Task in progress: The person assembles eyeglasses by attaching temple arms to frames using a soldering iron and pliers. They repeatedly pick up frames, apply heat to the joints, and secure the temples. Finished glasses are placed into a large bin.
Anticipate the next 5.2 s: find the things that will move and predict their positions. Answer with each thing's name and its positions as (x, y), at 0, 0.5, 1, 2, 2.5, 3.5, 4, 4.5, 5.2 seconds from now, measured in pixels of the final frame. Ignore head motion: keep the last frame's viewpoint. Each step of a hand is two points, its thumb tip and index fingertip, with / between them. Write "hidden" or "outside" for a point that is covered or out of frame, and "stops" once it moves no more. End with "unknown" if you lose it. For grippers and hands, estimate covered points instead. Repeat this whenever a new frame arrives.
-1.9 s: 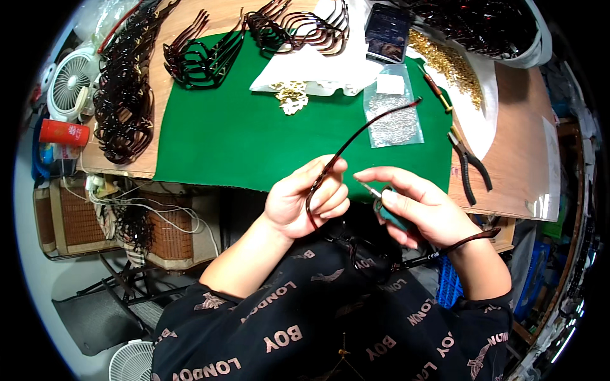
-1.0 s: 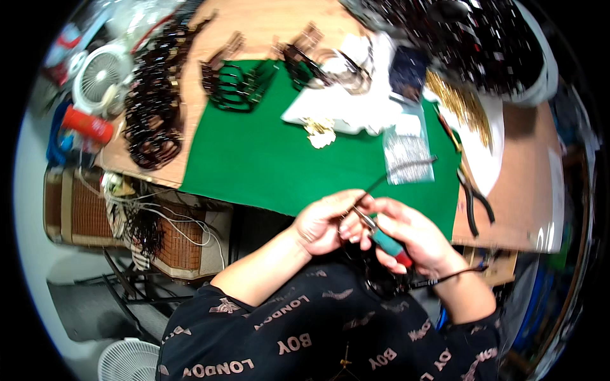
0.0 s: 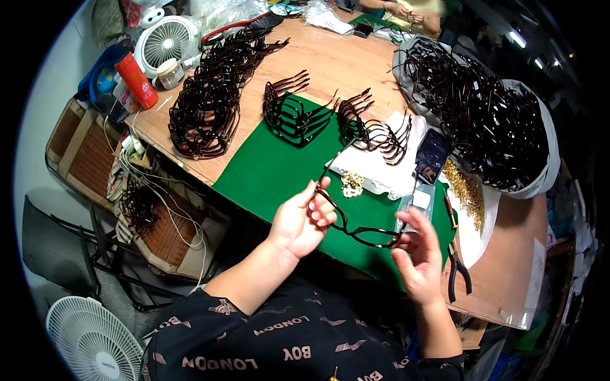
single dark eyeglass frame: (348, 231) (362, 203) (378, 193) hidden hidden hidden hidden hidden hidden
small stack of dark eyeglass frames: (297, 119) (297, 119) (297, 119) (282, 114) (269, 135) (368, 117) (370, 113) (359, 113) hidden
small stack of reddish-brown eyeglass frames: (372, 131) (372, 131) (372, 131) (372, 131) (372, 131) (386, 137) (387, 131) (379, 129) (323, 17)
left hand: (314, 181)/(328, 182) (273, 172)/(276, 165) (284, 143)/(282, 127) (247, 128)/(248, 118) (239, 123)/(242, 115) (264, 117)/(268, 114) (275, 123)/(279, 125) (271, 150)/(274, 148) (199, 176)/(194, 175)
right hand: (393, 251)/(407, 215) (404, 195)/(402, 189) (414, 175)/(414, 170) (275, 136)/(281, 103) (269, 156)/(267, 129) (368, 146)/(384, 108) (366, 128)/(378, 106) (359, 126)/(368, 118) (321, 7)/(323, 14)

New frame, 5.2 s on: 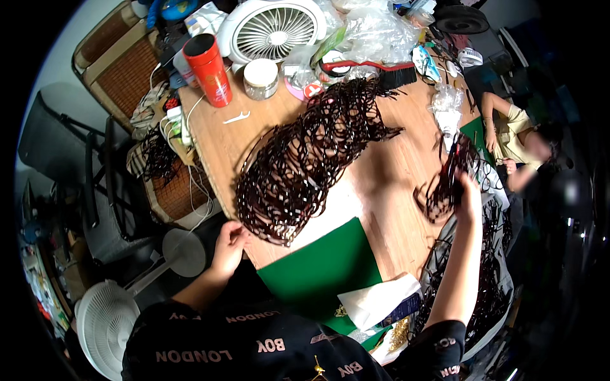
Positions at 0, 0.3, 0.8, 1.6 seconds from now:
small stack of reddish-brown eyeglass frames: (448, 183) (415, 105) (388, 116) hidden
long stack of dark eyeglass frames: (310, 157) (312, 155) (316, 157) (307, 180)
left hand: (246, 234)/(241, 223) (251, 227)/(238, 216) (256, 211)/(236, 196) (239, 216)/(235, 185)
right hand: (457, 171)/(453, 169) (410, 98)/(422, 96) (404, 82)/(376, 93) (382, 128)/(357, 148)

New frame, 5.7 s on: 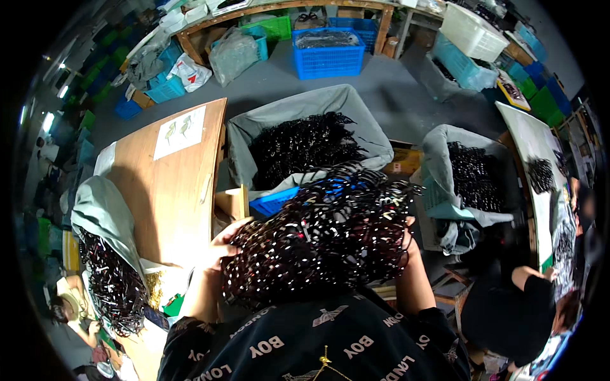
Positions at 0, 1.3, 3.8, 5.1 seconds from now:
long stack of dark eyeglass frames: (319, 238) (300, 153) hidden hidden
left hand: (242, 243)/(261, 210) (274, 154)/(263, 147) unknown
right hand: (390, 219)/(363, 215) (321, 131)/(329, 134) unknown

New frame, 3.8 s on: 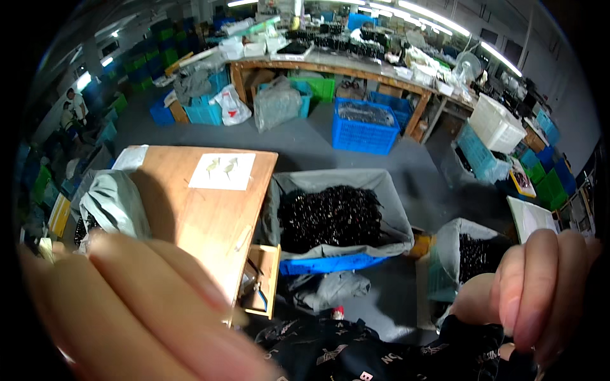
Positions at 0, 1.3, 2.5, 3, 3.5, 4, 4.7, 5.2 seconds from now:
blue crate with gray cloth liner: (334, 219) (334, 219) (334, 219) (334, 219) (340, 223) (339, 218) (339, 193) (332, 183)
wooden drawer: (262, 279) (270, 273) (248, 275) (248, 275) (248, 275) (248, 275) (248, 275) hidden

